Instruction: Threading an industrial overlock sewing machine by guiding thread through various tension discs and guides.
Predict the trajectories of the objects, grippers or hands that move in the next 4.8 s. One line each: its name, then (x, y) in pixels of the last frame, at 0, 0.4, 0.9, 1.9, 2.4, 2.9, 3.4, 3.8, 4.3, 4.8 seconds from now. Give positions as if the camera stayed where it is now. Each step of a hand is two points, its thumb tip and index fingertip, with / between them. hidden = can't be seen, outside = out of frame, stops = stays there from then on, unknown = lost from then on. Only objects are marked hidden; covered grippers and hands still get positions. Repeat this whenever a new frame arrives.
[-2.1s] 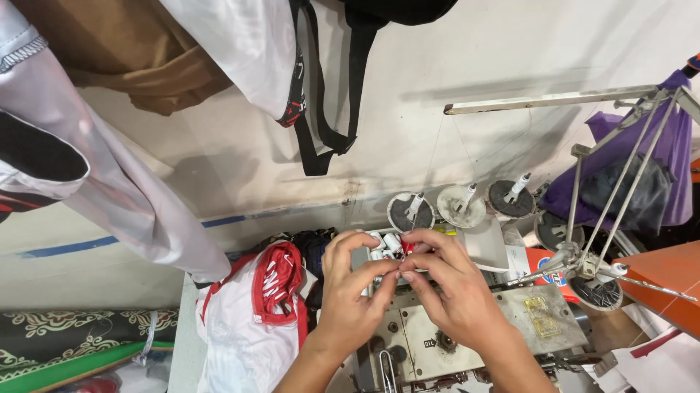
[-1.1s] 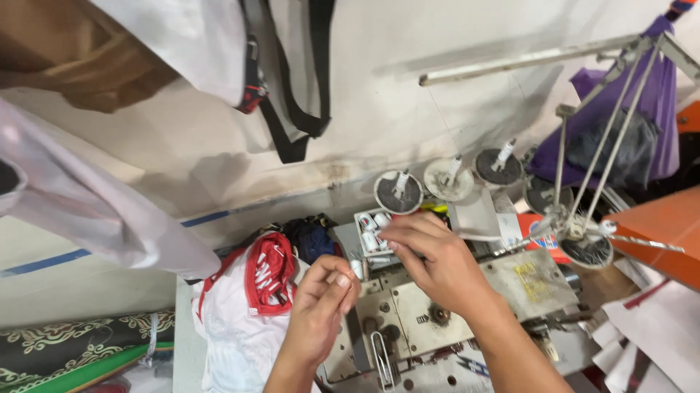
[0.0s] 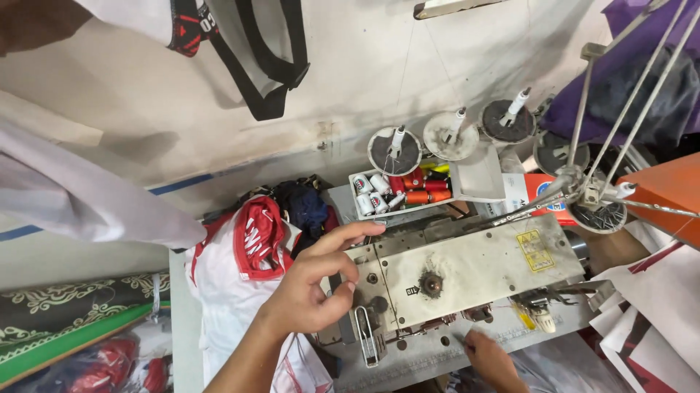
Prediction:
dark thread snips: (464, 343) (461, 361) (386, 257) hidden hidden hidden hidden hidden hidden hidden
white sewing thread: (357, 278) (357, 277) (362, 277) (421, 55) stops
white sewing thread: hidden hidden hidden hidden (533, 43) (454, 106) (446, 105) (455, 115) (448, 117) (452, 124)
left hand: (352, 285)/(352, 293) (350, 282)/(357, 290) (355, 283)/(357, 291) (384, 217)/(396, 217) (528, 45)/(528, 33) (445, 102)/(458, 110) (424, 82)/(442, 94) (438, 94)/(458, 98) (434, 97)/(452, 108) (443, 108)/(456, 124)
right hand: (466, 348)/(469, 350) (453, 367)/(444, 344) (396, 273)/(392, 251) unknown

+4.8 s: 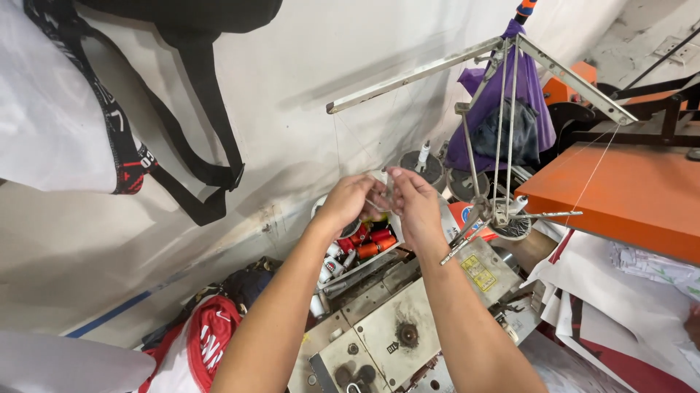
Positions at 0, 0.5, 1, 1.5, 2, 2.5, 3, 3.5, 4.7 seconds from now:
white sewing thread: (383, 191) (390, 177) (383, 177) (388, 177) (383, 174) (376, 183) (387, 185) (396, 184) (380, 167)
left hand: (372, 180)/(386, 190) (365, 160)/(369, 175) (374, 161)/(379, 177) (385, 166)/(387, 173) (379, 156)/(365, 171) (352, 179)/(347, 181) (369, 187)/(365, 183) (390, 180)/(397, 175) (380, 168)/(376, 165)
right hand: (395, 173)/(388, 171) (406, 169)/(395, 170) (371, 188)/(376, 177) (394, 182)/(382, 189) (392, 192)/(387, 191) (402, 189)/(398, 187) (413, 188)/(410, 188) (400, 191)/(397, 190) (380, 165)/(375, 161)

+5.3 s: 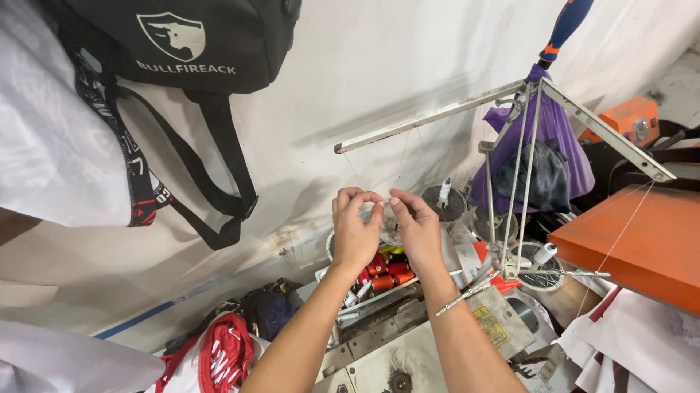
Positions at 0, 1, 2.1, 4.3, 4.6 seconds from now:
dark thread snips: hidden hidden hidden outside (404, 286)
white sewing thread: (387, 201) (388, 209) (388, 247) (398, 252) (389, 258)
left hand: (381, 205)/(381, 204) (379, 213)/(384, 210) (375, 248)/(380, 250) (395, 252)/(387, 253) (386, 253)/(383, 253)
right hand: (393, 199)/(392, 191) (395, 211)/(391, 207) (396, 247)/(395, 244) outside (413, 285)/(406, 319)

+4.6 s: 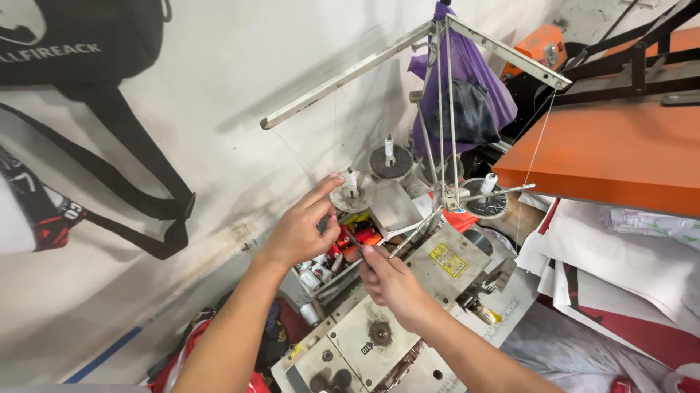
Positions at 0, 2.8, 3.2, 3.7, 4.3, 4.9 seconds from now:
white sewing thread: hidden hidden (377, 112) (375, 142) (381, 145) (387, 149)
left hand: (334, 218)/(330, 219) (403, 88)/(376, 73) (375, 118)/(383, 118) (375, 131)/(380, 128) (377, 131)/(384, 130) (375, 136)/(381, 135)
right hand: (365, 240)/(365, 274) (462, 239)/(456, 241) (431, 202)/(423, 207) (391, 157)/(388, 165) (388, 157)/(385, 160) (402, 161)/(397, 163)

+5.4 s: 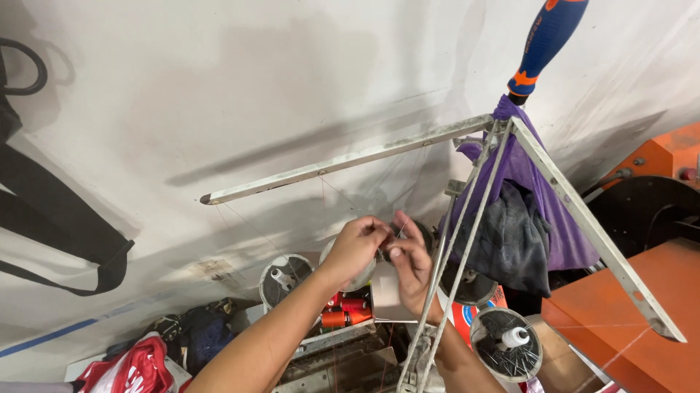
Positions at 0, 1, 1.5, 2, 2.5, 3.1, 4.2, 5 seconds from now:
white sewing thread: (390, 239) (403, 233) (394, 233) (393, 232) (399, 239) (393, 238) (383, 219) (376, 227)
left hand: (387, 228)/(395, 232) (389, 224)/(388, 209) (398, 229)/(389, 206) (389, 227)/(387, 201) (385, 248)/(398, 235) (387, 243)/(395, 232) (378, 221)/(380, 221) (371, 219)/(373, 218)
right hand: (394, 247)/(387, 249) (412, 243)/(405, 249) (391, 244)/(386, 239) (395, 245)/(390, 244) (401, 250)/(395, 252) (389, 251)/(387, 257) (388, 214)/(382, 212) (381, 241)/(374, 228)

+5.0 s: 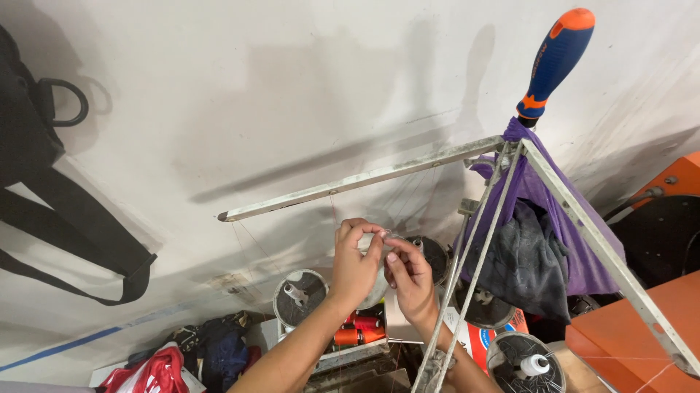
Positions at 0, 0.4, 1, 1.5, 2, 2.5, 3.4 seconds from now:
white sewing thread: (387, 241) (393, 240) (406, 254) (407, 269) (404, 272) (406, 264) (409, 259)
left hand: (382, 233)/(384, 233) (388, 242)/(392, 237) (400, 253)/(404, 251) (406, 266)/(407, 262) (403, 274)/(405, 273) (394, 283)/(395, 283) (384, 278)/(391, 270)
right hand: (392, 256)/(385, 243) (398, 243)/(393, 237) (412, 262)/(406, 260) (412, 275)/(408, 273) (407, 278)/(402, 272) (425, 242)/(414, 243) (423, 256)/(410, 258)

